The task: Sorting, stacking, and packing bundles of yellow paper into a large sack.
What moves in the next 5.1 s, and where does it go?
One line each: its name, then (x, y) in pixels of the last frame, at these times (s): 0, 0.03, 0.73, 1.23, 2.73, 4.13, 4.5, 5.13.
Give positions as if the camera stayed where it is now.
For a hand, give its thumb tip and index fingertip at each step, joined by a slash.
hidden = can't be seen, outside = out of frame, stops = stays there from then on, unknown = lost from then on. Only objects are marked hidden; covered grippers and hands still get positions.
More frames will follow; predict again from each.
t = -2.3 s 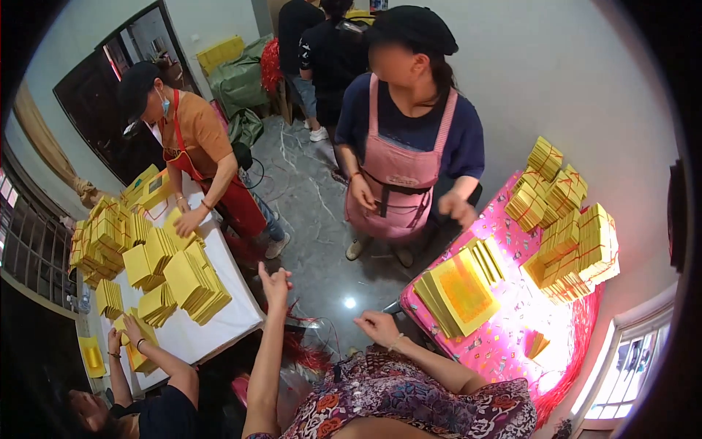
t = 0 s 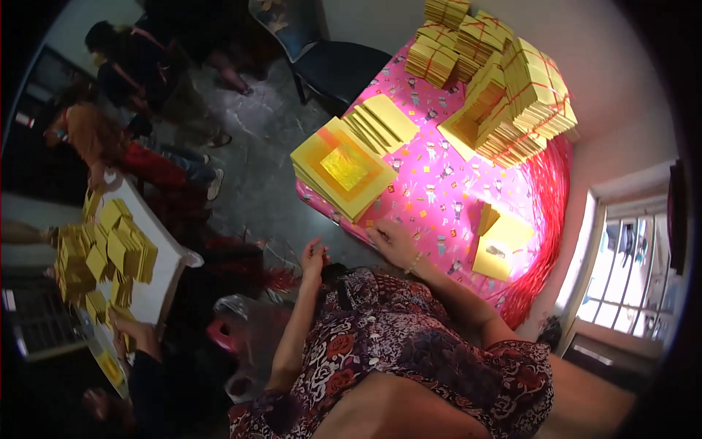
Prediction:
left hand: (323, 247)/(321, 239) (327, 248)/(324, 241) (335, 249)/(333, 243) (331, 244)/(330, 238) (322, 240)/(322, 238) (453, 213)/(452, 209) (478, 113)/(469, 108) (545, 94)/(546, 87)
right hand: (367, 234)/(373, 236) (376, 230)/(381, 232) (362, 182)/(362, 174) (350, 189)/(352, 174) (367, 203)/(365, 187) (542, 248)/(542, 245) (567, 146)/(561, 143) (547, 64)/(548, 63)

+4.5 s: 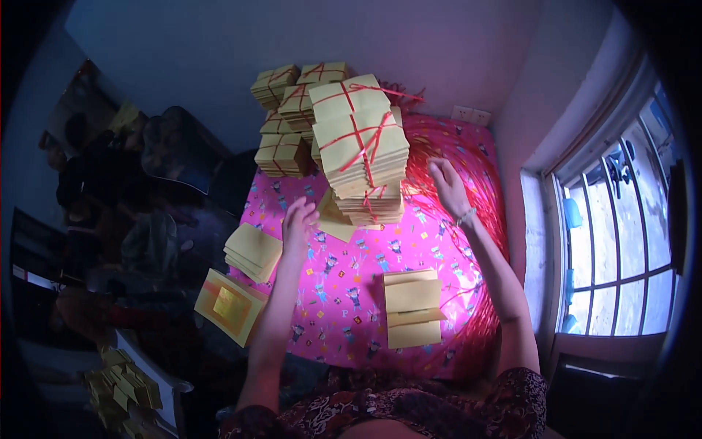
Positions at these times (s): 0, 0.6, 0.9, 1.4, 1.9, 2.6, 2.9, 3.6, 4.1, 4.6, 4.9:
yellow paper bundle tied with red ribbon: (362, 150) (368, 147) (387, 142) (369, 147) (368, 143) (160, 295) (167, 366) (177, 384) (162, 340) (156, 307) (155, 300)
yellow paper bundle tied with red ribbon: (347, 101) (339, 102) (359, 97) (339, 103) (342, 99) (299, 103) (231, 187) (166, 296) (176, 279) (188, 269) (189, 268)
left hand: (302, 208)/(302, 201) (353, 138)/(351, 127) (369, 139)/(369, 129) (361, 133)/(361, 132) (350, 133)/(350, 118) (134, 289)/(129, 289) (152, 372)/(150, 373) (166, 388)/(165, 389) (153, 344)/(153, 345) (150, 306)/(150, 310) (150, 298)/(149, 302)
right hand: (431, 167)/(428, 164) (355, 88)/(360, 84) (357, 96)/(365, 85) (355, 93)/(361, 91) (348, 90)/(350, 83) (293, 63)/(303, 56) (202, 154)/(212, 144) (144, 286)/(148, 280) (163, 273)/(167, 269) (180, 265)/(183, 262) (181, 264)/(184, 260)

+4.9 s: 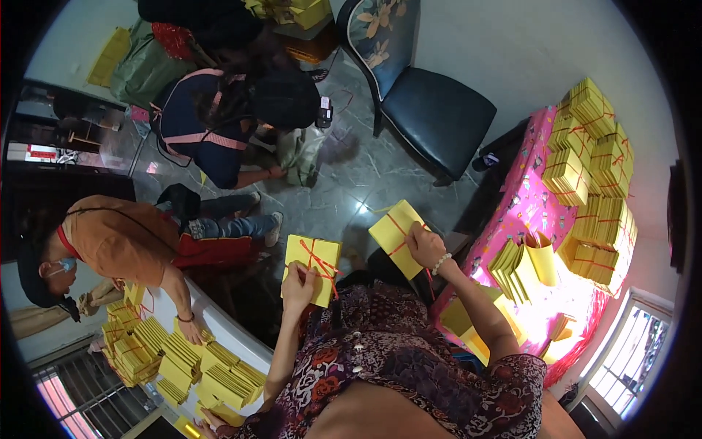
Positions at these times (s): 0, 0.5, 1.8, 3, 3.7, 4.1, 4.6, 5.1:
yellow paper bundle tied with red ribbon: (313, 268) (325, 253) (322, 258) (324, 252) (323, 254) (319, 252) (326, 252) (328, 252)
left hand: (312, 270)/(304, 273) (323, 255)/(313, 258) (323, 259)/(313, 263) (328, 252)/(317, 254) (326, 253)/(315, 251) (325, 252)/(312, 248) (327, 252)/(319, 252) (327, 250)/(320, 251)

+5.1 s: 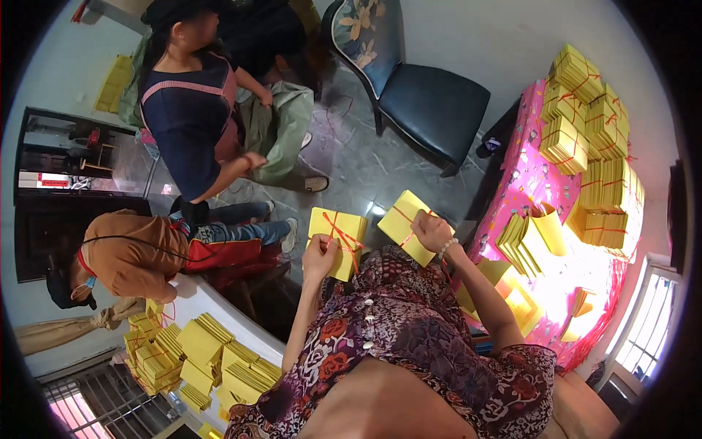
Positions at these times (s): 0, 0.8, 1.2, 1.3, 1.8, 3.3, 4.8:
yellow paper bundle tied with red ribbon: (336, 243) (352, 245) (337, 244) (330, 242) (317, 242) (343, 214) (366, 190)
yellow paper bundle tied with red ribbon: (414, 226) (416, 219) (400, 211) (395, 210) (385, 215) (378, 185) (350, 149)
left hand: (334, 241)/(328, 243) (352, 249)/(347, 254) (339, 247)/(333, 252) (333, 246)/(327, 250) (321, 244)/(315, 247) (348, 215)/(343, 218) (375, 190)/(367, 190)
right hand: (413, 226)/(419, 223) (418, 219)/(421, 216) (404, 211)/(409, 208) (399, 210)/(404, 207) (390, 214)/(395, 213) (382, 181)/(387, 180) (355, 144)/(357, 144)

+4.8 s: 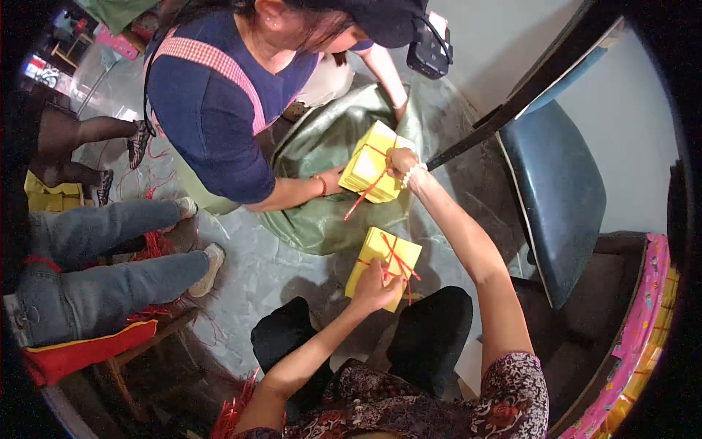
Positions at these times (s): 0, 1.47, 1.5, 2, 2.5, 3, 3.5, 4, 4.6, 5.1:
yellow paper bundle tied with red ribbon: (385, 268) (405, 268) (400, 268) (388, 259) (388, 264) (387, 261) (392, 263) (373, 250) (356, 234) (360, 222)
yellow paper bundle tied with red ribbon: (376, 162) (397, 161) (390, 164) (399, 182) (402, 190) (404, 194) (382, 180) (384, 167) stops
left hand: (404, 278)/(387, 266) (408, 280)/(395, 267) (410, 280)/(397, 267) (405, 271)/(393, 261) (408, 273)/(394, 263) (407, 270)/(393, 260) (412, 271)/(398, 264) (385, 255)/(376, 248) (361, 234)/(351, 232) (361, 222)/(353, 218)
right hand: (389, 158)/(392, 161) (393, 146)/(391, 148) (398, 149)/(397, 151) (401, 165)/(401, 171) (407, 176)/(410, 185) (409, 181)/(412, 188) (386, 155)/(386, 157) (403, 187)/(430, 181) (407, 205)/(413, 202) (406, 205)/(413, 202)

